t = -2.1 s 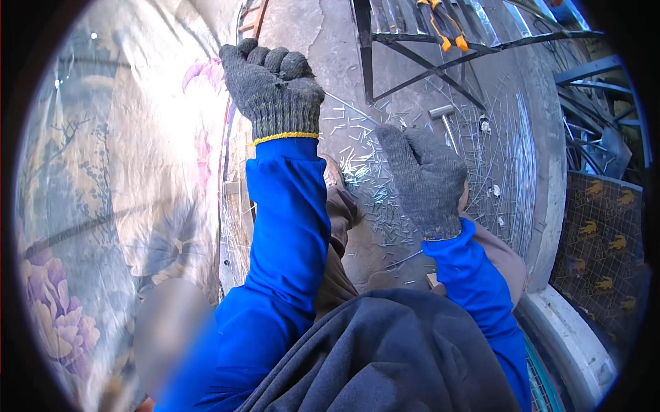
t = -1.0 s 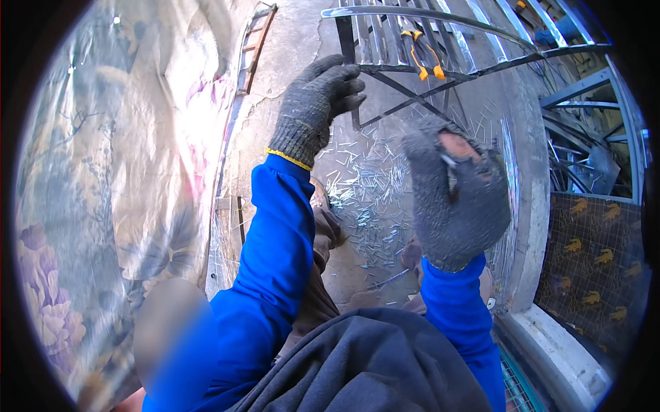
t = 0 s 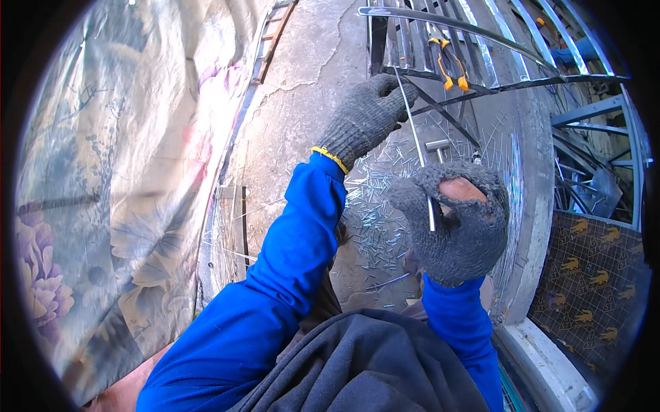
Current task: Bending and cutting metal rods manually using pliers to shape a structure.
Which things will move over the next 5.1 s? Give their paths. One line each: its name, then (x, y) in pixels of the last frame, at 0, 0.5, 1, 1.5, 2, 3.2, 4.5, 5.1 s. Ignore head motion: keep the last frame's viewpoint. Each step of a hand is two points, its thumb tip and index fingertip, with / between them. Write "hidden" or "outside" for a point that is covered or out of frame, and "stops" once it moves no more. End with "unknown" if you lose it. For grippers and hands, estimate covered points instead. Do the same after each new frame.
thin plain metal rod: (414, 129) (419, 132) (313, 146) (413, 77) (414, 94) hidden (380, 112) (366, 99)
left hand: (410, 89)/(408, 93) (413, 92)/(406, 89) (356, 48)/(330, 52) (371, 53)/(386, 45) (355, 41)/(379, 36) (381, 57)/(395, 60) (334, 40)/(351, 31) (314, 36)/(331, 29)
right hand: (398, 212)/(406, 184) (397, 207)/(419, 181) (357, 257)/(355, 251) (459, 157)/(472, 155) unknown

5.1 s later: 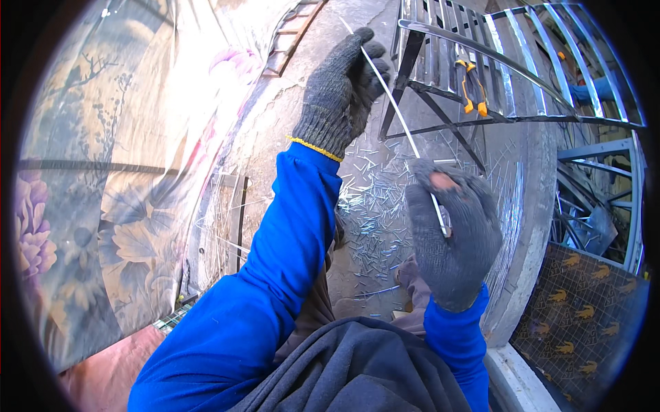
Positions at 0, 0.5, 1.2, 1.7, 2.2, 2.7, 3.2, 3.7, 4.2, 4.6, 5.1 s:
thin plain metal rod: (397, 110) (423, 104) (429, 104) (476, 123) (477, 112) (453, 106) (486, 87) (449, 113) (388, 142) (396, 161) (404, 144)
left hand: (352, 38)/(368, 34) (415, 58)/(421, 55) (425, 73)/(437, 66) (427, 62)/(452, 61) (429, 70)/(449, 68) (404, 50)/(438, 62) (430, 102)/(434, 91) (408, 70)/(368, 36) (335, 51)/(351, 60) (348, 59)/(363, 79) (338, 42)/(365, 61)
right hand: (407, 203)/(425, 169) (431, 156)/(412, 171) (436, 177)/(447, 145) (448, 206)/(462, 171) (484, 173)/(490, 144) (443, 179)/(456, 157) (482, 164)/(491, 142) (511, 179)/(510, 166) (426, 217)/(426, 202) (414, 206)/(408, 207) (434, 193)/(422, 213)

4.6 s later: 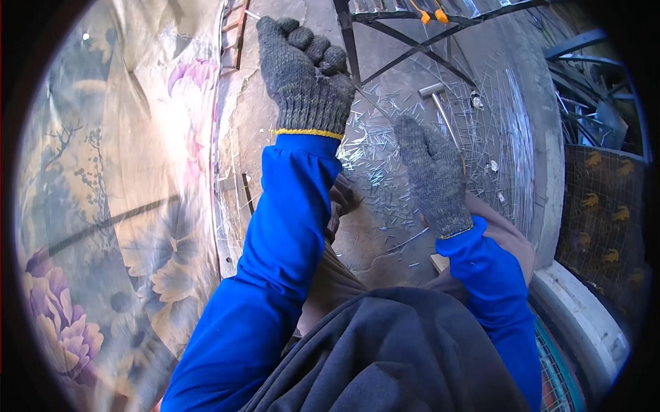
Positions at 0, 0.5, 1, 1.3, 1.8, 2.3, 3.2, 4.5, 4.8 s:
thin plain metal rod: (361, 92) (356, 68) (329, 59) (335, 56) (503, 109) (490, 294) (448, 325) (370, 268) (387, 267)
left hand: (267, 17)/(289, 28) (243, 5)/(276, 8) (227, 22)/(255, 23) (239, 14)/(258, 21) (392, 30)/(414, 25) (372, 145)/(408, 97) (413, 195)/(444, 175) (281, 178)/(302, 208) (299, 189)/(341, 163)
right hand: (401, 132)/(398, 137) (416, 110)/(413, 138) (407, 99)/(415, 129) (411, 95)/(408, 112) (520, 228)/(564, 198) (499, 373)/(512, 369) (437, 401)/(462, 399) (399, 316)/(405, 294) (406, 302)/(411, 284)

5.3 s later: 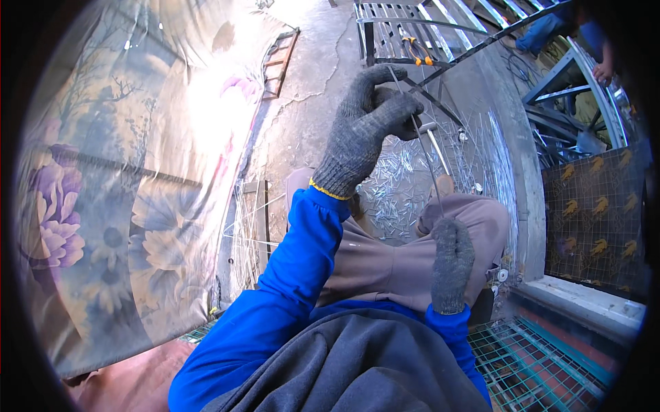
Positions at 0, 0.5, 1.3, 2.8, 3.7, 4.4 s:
thin plain metal rod: (419, 139) (403, 157) hidden hidden hidden hidden
left hand: (401, 97)/(397, 74) (371, 96)/(373, 81) (414, 113)/(418, 106) (414, 152)/(411, 148) (416, 155)/(414, 150) (417, 157)/(415, 152)
right hand: (442, 228)/(438, 219) (434, 227)/(430, 228) (521, 210)/(518, 207) (478, 203)/(477, 200) (471, 229)/(477, 227) (459, 200)/(463, 204)

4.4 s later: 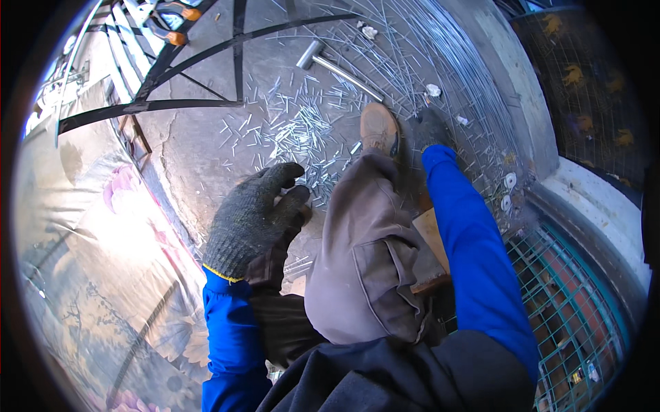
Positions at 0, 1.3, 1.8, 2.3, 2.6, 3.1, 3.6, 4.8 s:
metal rod with short crosspieces: (408, 82) hidden hidden hidden (141, 298) (150, 270) (211, 245) outside
left hand: (299, 194)/(295, 173) (187, 267)/(192, 211) (225, 390)/(222, 357) unknown
right hand: (414, 119)/(422, 117) (590, 212)/(571, 198) (602, 240)/(587, 238) (535, 407)/(553, 380) (229, 216)/(216, 176) (360, 52)/(335, 54) (247, 171)/(239, 120) (429, 10)/outside

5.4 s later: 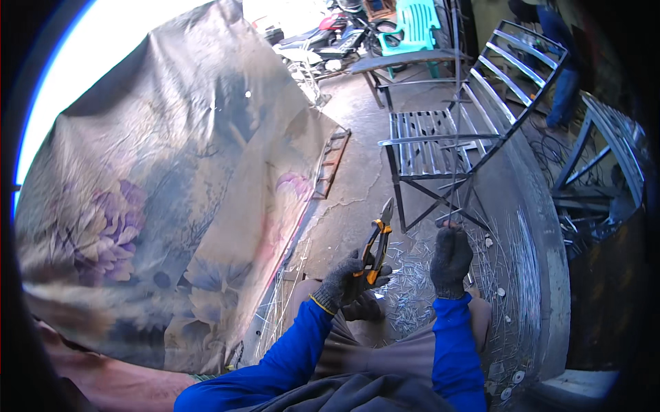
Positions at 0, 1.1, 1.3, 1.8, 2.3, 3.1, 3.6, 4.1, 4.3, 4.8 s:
metal rod with short crosspieces: (456, 154) (377, 214) (347, 226) (343, 240) (350, 220) (373, 198) (364, 212) (357, 216) (355, 220) (364, 240)
orange and black pliers: (377, 243) (361, 241) (363, 243) (354, 239) (348, 240) (296, 249) (273, 257) (281, 262) (289, 266) (287, 287)
left hand: (360, 259)/(373, 255) (353, 266)/(358, 235) (350, 260)/(362, 229) (341, 260)/(360, 241) (345, 252)/(359, 234) (302, 281)/(311, 230) (273, 305)/(296, 245) (284, 308)/(300, 250) (303, 304)/(308, 255) (304, 314)/(311, 287)
right hand: (444, 231)/(443, 226) (397, 253)/(405, 246) (387, 277)/(395, 263) (393, 269)/(406, 245) (407, 268)/(413, 243) (387, 253)/(385, 242) (381, 254)/(378, 245) stops

